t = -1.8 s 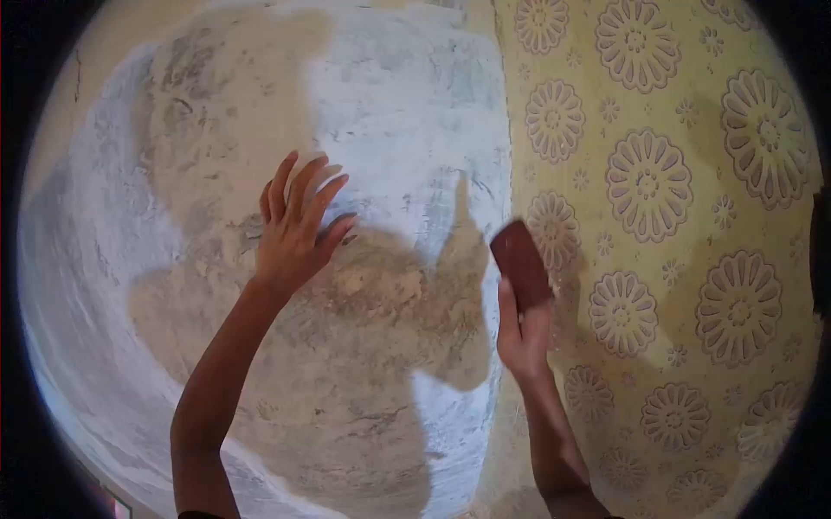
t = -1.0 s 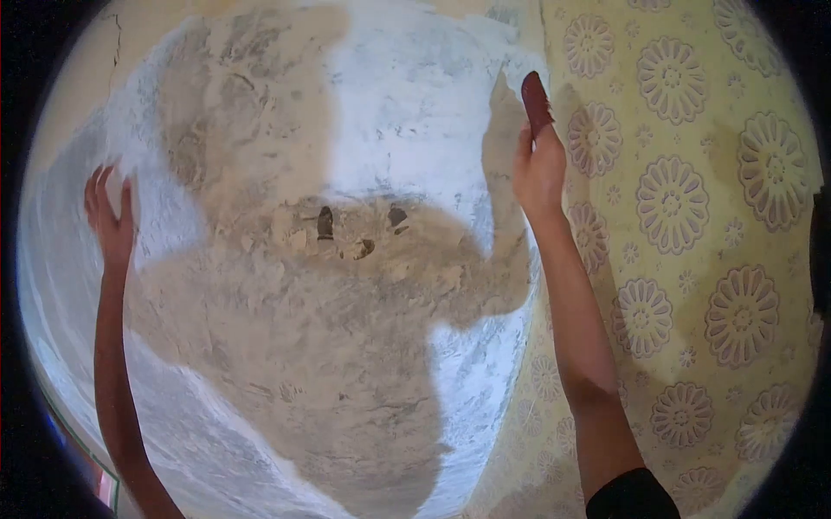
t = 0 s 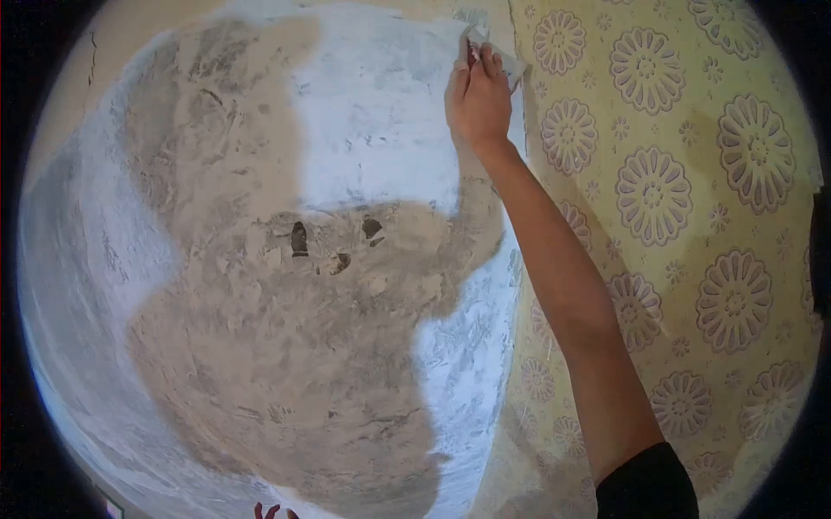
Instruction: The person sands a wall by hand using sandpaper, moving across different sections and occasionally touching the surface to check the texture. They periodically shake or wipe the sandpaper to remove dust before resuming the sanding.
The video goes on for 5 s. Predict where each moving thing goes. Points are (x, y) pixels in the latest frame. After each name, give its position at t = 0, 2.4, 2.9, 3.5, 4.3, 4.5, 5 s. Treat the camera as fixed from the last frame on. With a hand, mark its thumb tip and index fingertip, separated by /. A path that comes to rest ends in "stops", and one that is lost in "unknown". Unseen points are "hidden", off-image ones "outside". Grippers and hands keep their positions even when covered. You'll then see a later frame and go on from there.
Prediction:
reddish-brown sandpaper sheet with gray backing: (493, 62) hidden (462, 57) (476, 27) (492, 43) (455, 37) (468, 55)

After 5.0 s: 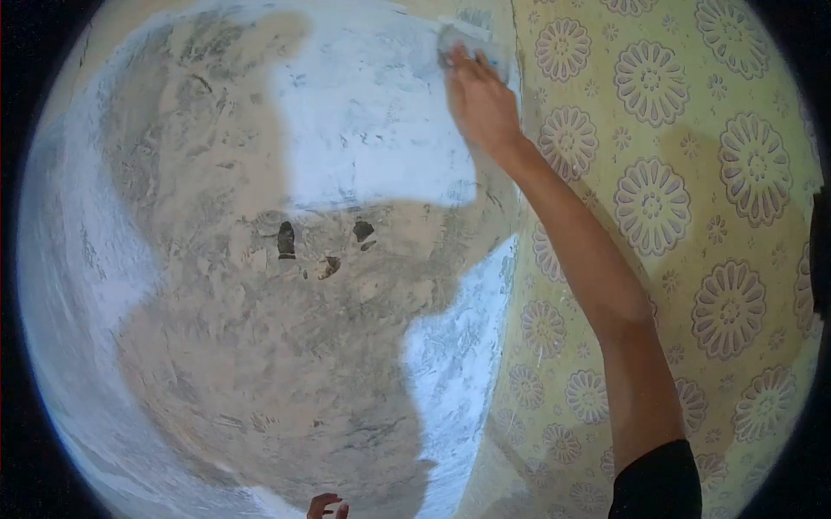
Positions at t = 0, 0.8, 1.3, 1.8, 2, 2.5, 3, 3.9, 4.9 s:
reddish-brown sandpaper sheet with gray backing: (471, 56) (456, 67) (483, 124) (476, 147) (479, 102) (458, 81) (412, 68) (375, 58) (407, 56)
left hand: (345, 507)/(339, 499) (324, 510)/(319, 501) outside/(323, 514) outside outside/(316, 515) outside/(320, 513) outside/(314, 515) (331, 515)/(322, 508) (364, 509)/(351, 499)
right hand: (454, 70)/(459, 46) (439, 84)/(445, 58) (460, 137)/(462, 110) (452, 165)/(455, 132) (452, 127)/(462, 97) (449, 95)/(449, 74) (393, 86)/(387, 63) (356, 80)/(347, 54) (381, 92)/(368, 64)

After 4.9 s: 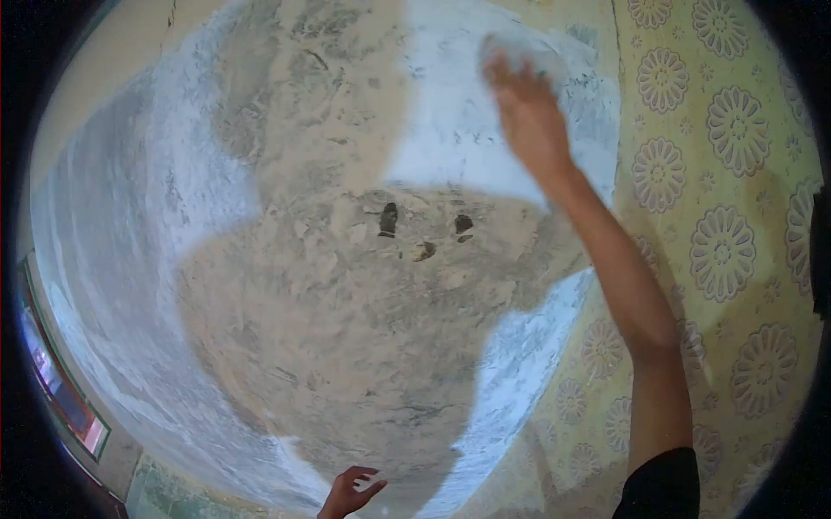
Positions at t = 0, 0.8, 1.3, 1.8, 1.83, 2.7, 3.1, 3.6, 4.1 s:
reddish-brown sandpaper sheet with gray backing: (522, 66) (437, 112) (430, 125) (482, 132) (509, 114) (372, 111) (358, 34) outside outside
left hand: (385, 482)/(376, 470) (332, 494)/(326, 485) (322, 490)/(316, 480) (305, 482)/(303, 474) (303, 482)/(301, 475) (287, 460)/(295, 455) (281, 458)/(287, 452) (266, 461)/(273, 457) (265, 472)/(272, 469)
right hand: (495, 97)/(484, 68) (431, 138)/(410, 107) (424, 145)/(409, 112) (450, 160)/(446, 130) (475, 138)/(475, 109) (376, 142)/(352, 113) (347, 53)/(343, 32) (347, 6)/outside outside

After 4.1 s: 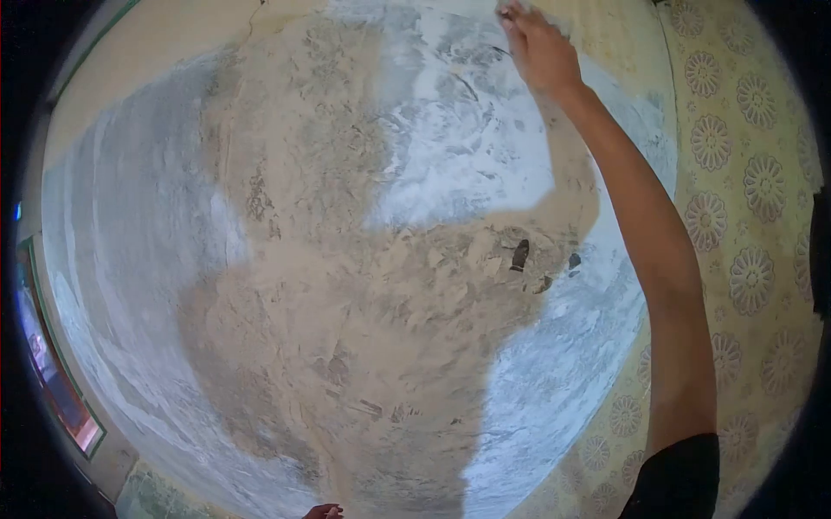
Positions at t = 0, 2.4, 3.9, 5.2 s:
reddish-brown sandpaper sheet with gray backing: (532, 21) (580, 44) (291, 13) outside
left hand: (337, 510)/(338, 505) outside outside outside
right hand: (502, 27)/(495, 12) (566, 54)/(565, 37) (264, 44)/(270, 29) (330, 17)/(326, 8)

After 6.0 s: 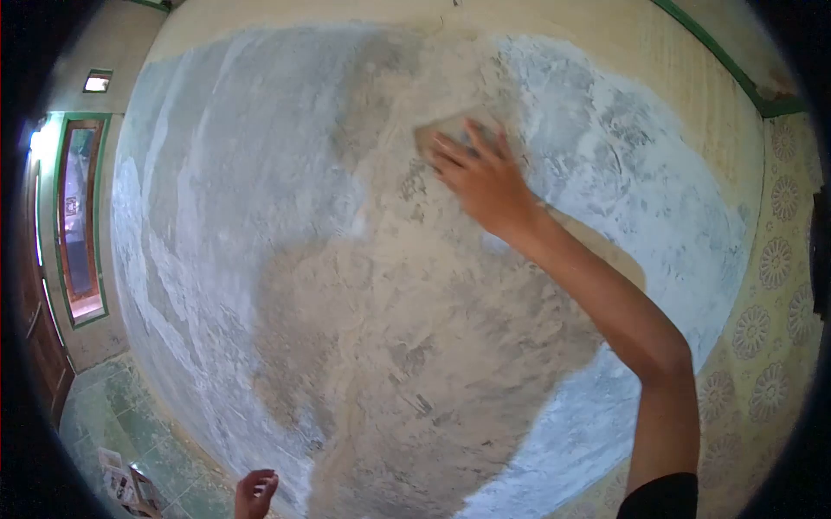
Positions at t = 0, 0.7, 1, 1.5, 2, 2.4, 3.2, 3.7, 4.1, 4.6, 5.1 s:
reddish-brown sandpaper sheet with gray backing: (457, 140) (524, 59) (415, 155) (438, 118) (460, 70) (544, 119) (562, 281) (635, 300) (658, 300) (685, 338) (702, 344)
left hand: (275, 481)/(274, 474) (269, 489)/(266, 483) (271, 491)/(269, 484) (268, 486)/(267, 480) (258, 491)/(254, 484) (272, 479)/(268, 473) (312, 470)/(310, 466) (325, 472)/(321, 467) (342, 472)/(338, 468) (335, 483)/(333, 477) (354, 488)/(352, 482)
right hand: (462, 156)/(444, 137) (501, 78)/(498, 63) (423, 167)/(404, 149) (436, 138)/(413, 122) (447, 94)/(433, 78) (527, 153)/(514, 125) (544, 324)/(535, 299) (603, 336)/(602, 311) (627, 324)/(635, 295) (656, 348)/(664, 327) (686, 349)/(695, 336)

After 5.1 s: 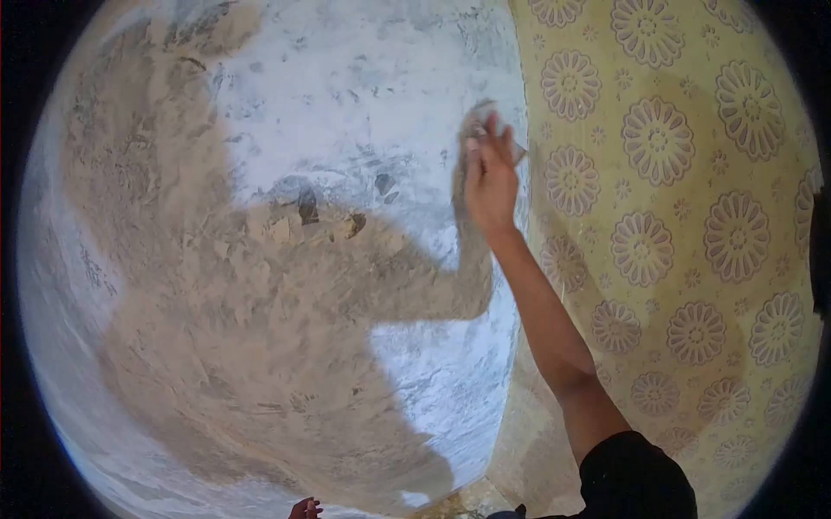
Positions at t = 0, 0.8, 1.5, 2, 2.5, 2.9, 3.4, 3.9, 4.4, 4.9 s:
reddish-brown sandpaper sheet with gray backing: (495, 138) (496, 113) (418, 101) (458, 157) (430, 458) (437, 461) (370, 504) (322, 507) (80, 343) (189, 368)
left hand: (313, 506)/(315, 499) (329, 496)/(331, 489) (333, 494)/(335, 488) (340, 497)/(339, 496) (415, 484)/(405, 474) (439, 472)/(433, 468) (371, 510)/(379, 507) (334, 515)/(321, 511) (96, 361)/(79, 343) (210, 369)/(187, 344)
right hand: (473, 158)/(476, 135) (470, 136)/(465, 111) (399, 143)/(385, 111) (439, 190)/(436, 166) (438, 440)/(430, 449) (441, 444)/(430, 450) (433, 446)/(419, 445) (447, 436)/(441, 427) (456, 439)/(451, 418) (478, 450)/(475, 423)

